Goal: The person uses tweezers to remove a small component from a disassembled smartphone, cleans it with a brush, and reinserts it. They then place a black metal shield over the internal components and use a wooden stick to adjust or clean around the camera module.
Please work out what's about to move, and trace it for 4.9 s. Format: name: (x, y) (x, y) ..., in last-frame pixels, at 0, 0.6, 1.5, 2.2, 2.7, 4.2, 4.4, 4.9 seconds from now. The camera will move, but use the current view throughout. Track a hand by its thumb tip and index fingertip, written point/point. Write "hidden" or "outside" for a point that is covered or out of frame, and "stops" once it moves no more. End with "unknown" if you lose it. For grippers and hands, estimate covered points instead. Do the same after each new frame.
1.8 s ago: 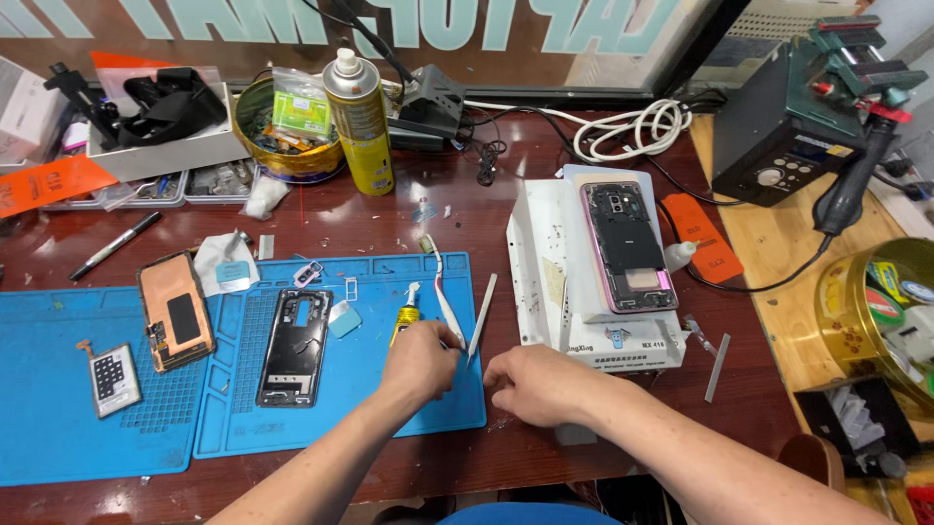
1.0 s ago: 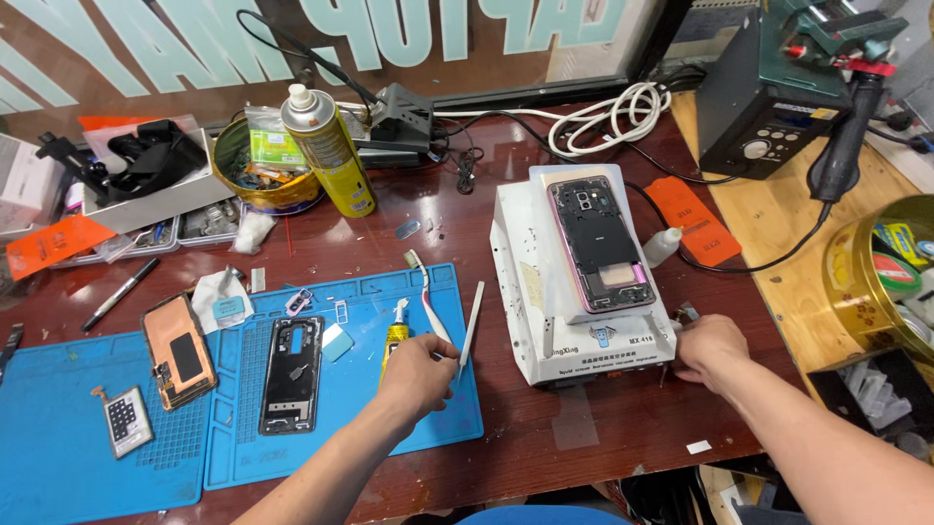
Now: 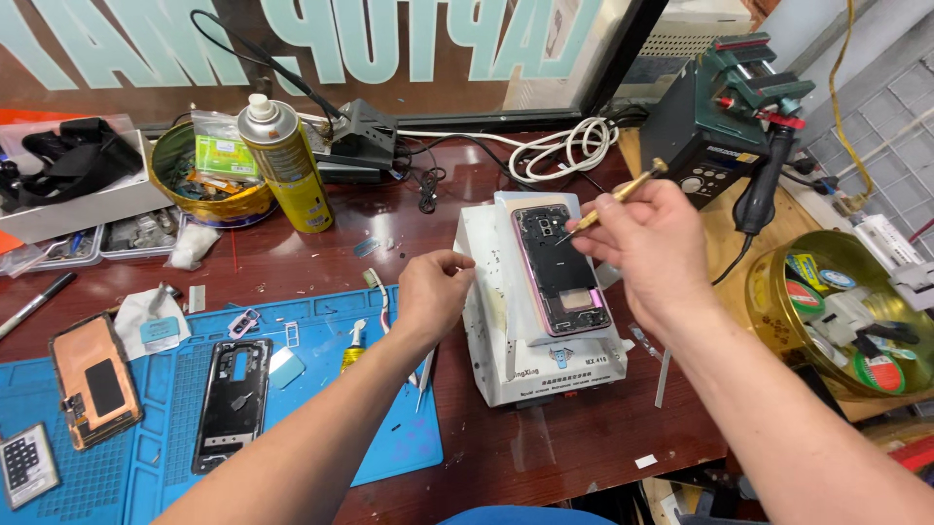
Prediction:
gold precision screwdriver: (616, 195) (657, 198) (685, 138) (645, 176) (605, 166) (572, 186) (573, 189) (566, 184)
left hand: (471, 273)/(468, 270) (486, 260)/(480, 261) (598, 209)/(594, 197) (572, 232)/(563, 226) (533, 237)/(512, 224) (540, 236)/(510, 227) (539, 236)/(510, 228) (523, 225)/(501, 232)
right hand: (606, 195)/(612, 195) (657, 189)/(666, 178) (693, 137)/(720, 77) (630, 187)/(663, 121) (589, 182)/(633, 111) (559, 200)/(562, 173) (565, 201)/(562, 174) (554, 201)/(565, 171)

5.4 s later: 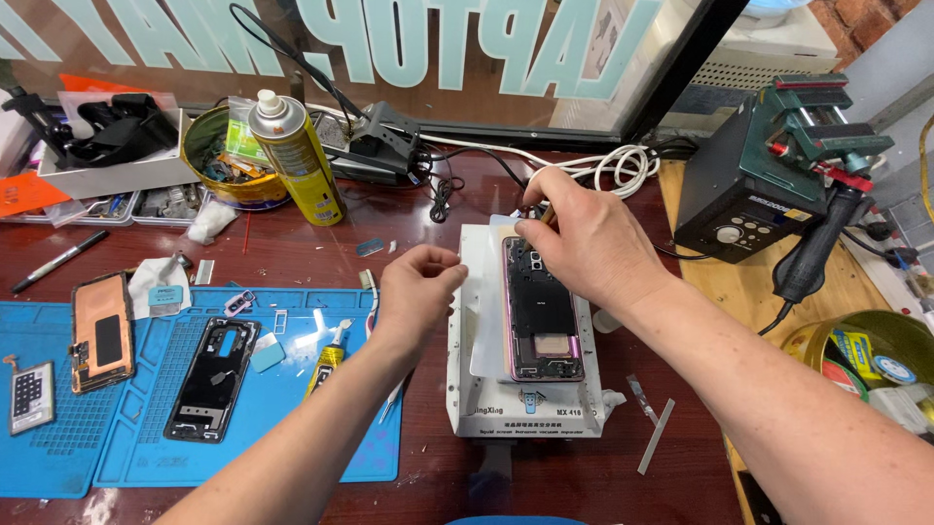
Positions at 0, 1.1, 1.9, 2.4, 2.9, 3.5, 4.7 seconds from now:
gold precision screwdriver: (541, 213) (544, 210) (605, 221) (607, 219) (595, 192) (589, 190) (569, 208)
left hand: (464, 268)/(459, 264) (510, 269)/(519, 245) (459, 290)/(461, 281) (464, 267)/(464, 272) (495, 225)/(500, 220) (497, 221)/(501, 220) (511, 254)/(492, 240)
right hand: (530, 224)/(540, 197) (533, 224)/(536, 194) (580, 216)/(629, 170) (611, 203)/(617, 205) (579, 188)/(631, 150) (575, 187)/(629, 142) (551, 217)/(599, 153)

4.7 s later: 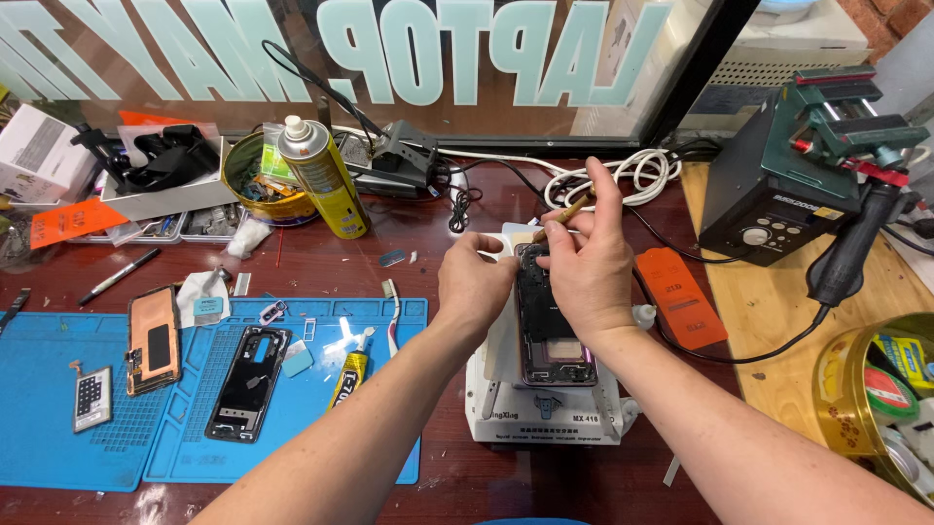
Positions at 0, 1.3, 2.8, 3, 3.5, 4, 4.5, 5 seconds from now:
gold precision screwdriver: (565, 214) (514, 224) (505, 228) (507, 221) (529, 210) (575, 226) (592, 234) (604, 236)
left hand: (513, 262)/(495, 249) (526, 260)/(518, 251) (525, 252)/(517, 247) (526, 257)/(517, 253) (519, 263)/(516, 252) (423, 266)/(425, 263) (463, 269)/(464, 260) (486, 280)/(488, 274)
right hand: (548, 224)/(592, 160) (505, 238)/(494, 188) (501, 238)/(484, 200) (506, 231)/(495, 195) (531, 206)/(543, 143) (575, 219)/(605, 190) (588, 228)/(620, 199) (601, 227)/(632, 202)

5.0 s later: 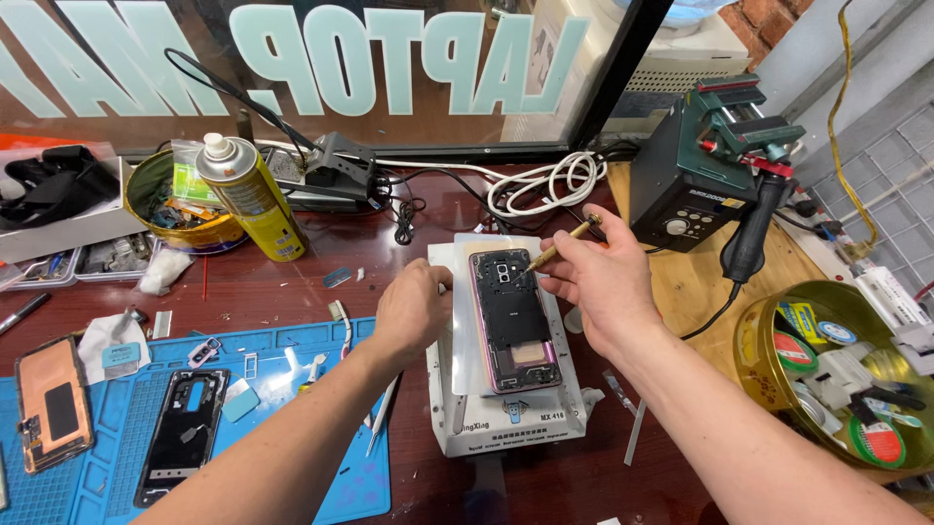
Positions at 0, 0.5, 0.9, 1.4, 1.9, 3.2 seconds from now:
gold precision screwdriver: (562, 242) (571, 253) (573, 259) (573, 251) (576, 204) (567, 205)
left hand: (448, 294)/(449, 288) (445, 297)/(441, 293) (439, 296)/(440, 290) (438, 289)/(433, 273) (473, 246)/(471, 234) (506, 248)/(499, 236)
right hand: (560, 234)/(583, 207) (572, 245)/(593, 219) (575, 252)/(596, 224) (572, 249)/(603, 223) (574, 203)/(617, 161) (554, 216)/(599, 155)

